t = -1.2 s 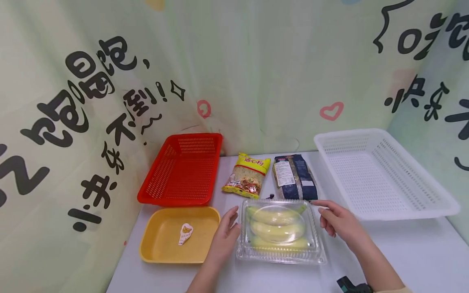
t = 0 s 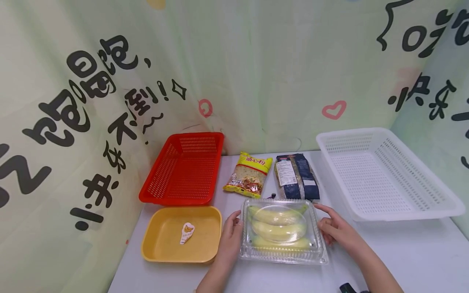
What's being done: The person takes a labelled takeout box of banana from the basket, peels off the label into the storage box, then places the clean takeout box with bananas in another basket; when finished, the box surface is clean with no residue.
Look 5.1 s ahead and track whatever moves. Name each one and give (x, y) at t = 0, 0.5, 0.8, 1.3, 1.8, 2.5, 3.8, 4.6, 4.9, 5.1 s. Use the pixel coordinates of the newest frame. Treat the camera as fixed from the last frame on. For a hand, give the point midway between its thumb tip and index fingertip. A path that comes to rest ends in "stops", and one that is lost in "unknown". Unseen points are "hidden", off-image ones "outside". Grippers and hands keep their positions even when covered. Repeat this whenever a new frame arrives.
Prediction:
clear plastic box of bananas: (282, 230) (284, 227) (282, 222) (274, 211) (256, 194) (223, 175) (194, 164) (184, 167) stops
left hand: (247, 213) (249, 214) (246, 209) (236, 199) (221, 188) (193, 178) (171, 174) (167, 180) (173, 177) (174, 177)
right hand: (320, 213) (320, 205) (319, 198) (310, 184) (288, 164) (255, 148) (234, 145) (216, 155) (212, 161) (210, 163)

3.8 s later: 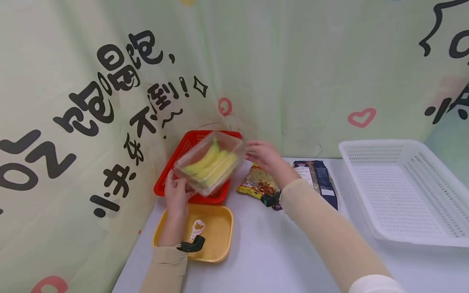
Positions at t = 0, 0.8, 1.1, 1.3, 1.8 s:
clear plastic box of bananas: (210, 163) (200, 165) stops
right hand: (251, 146) (232, 156) (228, 161) (226, 163) (224, 166)

